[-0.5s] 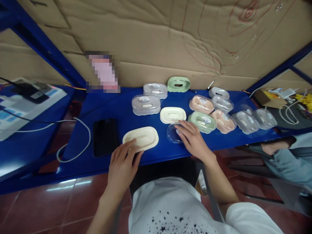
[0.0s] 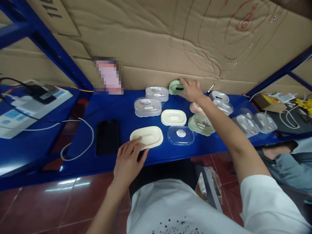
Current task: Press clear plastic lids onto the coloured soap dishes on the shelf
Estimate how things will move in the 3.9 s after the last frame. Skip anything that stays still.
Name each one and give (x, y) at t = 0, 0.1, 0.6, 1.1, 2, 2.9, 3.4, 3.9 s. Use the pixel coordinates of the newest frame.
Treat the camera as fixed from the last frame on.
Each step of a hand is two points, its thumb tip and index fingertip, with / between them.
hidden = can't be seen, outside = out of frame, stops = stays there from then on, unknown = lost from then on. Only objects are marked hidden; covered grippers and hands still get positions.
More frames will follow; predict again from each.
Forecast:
clear plastic lid with sticker: (181, 135) (181, 135) (181, 135) (181, 135) (181, 135) (177, 146) (171, 120) (166, 125)
green slotted soap dish: (177, 88) (178, 91) (177, 102) (173, 116) (168, 122) (167, 124) (169, 127) (165, 129)
cream oval soap dish base: (147, 137) (147, 137) (146, 137) (144, 136) (131, 132) stops
cream oval soap dish base: (174, 118) (174, 118) (174, 118) (174, 118) hidden (166, 125) hidden hidden
left hand: (146, 148)/(146, 147) (146, 148)/(145, 147) (146, 148)/(145, 146) (143, 148)/(144, 143) (160, 131)/(162, 127) (160, 133)/(159, 130) (162, 136)/(163, 125) (162, 137)/(163, 125)
right hand: (178, 94)/(180, 80) (178, 95)/(180, 83) (178, 110)/(176, 101) (178, 125)/(172, 113) (175, 130)/(167, 121) (182, 157)/(171, 146) (173, 133)/(171, 119) (168, 138)/(162, 125)

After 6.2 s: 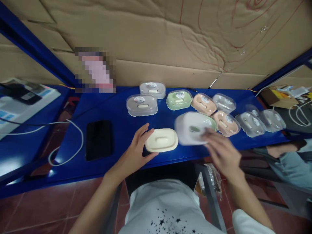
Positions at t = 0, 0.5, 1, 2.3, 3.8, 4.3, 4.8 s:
light grey slotted soap dish: (194, 129) (161, 139) (160, 139) (162, 135) (156, 138) (160, 133) (160, 133)
clear plastic lid with sticker: (251, 109) (251, 109) (251, 109) hidden (157, 134) (159, 128) (160, 129)
left hand: (154, 150)/(152, 128) (154, 151)/(155, 140) (153, 152)/(155, 139) (153, 148)/(156, 135) (153, 144)/(150, 127) (154, 140)/(150, 123) (154, 141)/(150, 123)
right hand: (208, 144)/(203, 136) (173, 151)/(165, 145) (174, 154)/(164, 148) unknown

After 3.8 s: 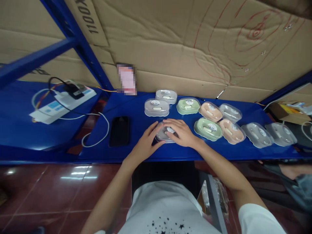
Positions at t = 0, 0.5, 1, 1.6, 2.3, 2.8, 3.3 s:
light grey slotted soap dish: (166, 135) (170, 131) (170, 131) (169, 137) (170, 135) (170, 138) (170, 142)
clear plastic lid with sticker: (168, 131) (170, 127) (171, 128) (170, 132) (171, 131) (171, 135) (171, 139)
left hand: (163, 141)/(162, 125) (164, 137)/(162, 122) (164, 138)/(162, 122) (161, 147)/(162, 131) (162, 143)/(164, 127) (161, 142)/(161, 131) (166, 153)/(157, 130)
right hand: (167, 132)/(162, 126) (176, 120)/(169, 119) (180, 123)/(173, 116) (176, 135)/(170, 132) (175, 127)/(168, 124) (175, 136)/(168, 122) (170, 150)/(168, 120)

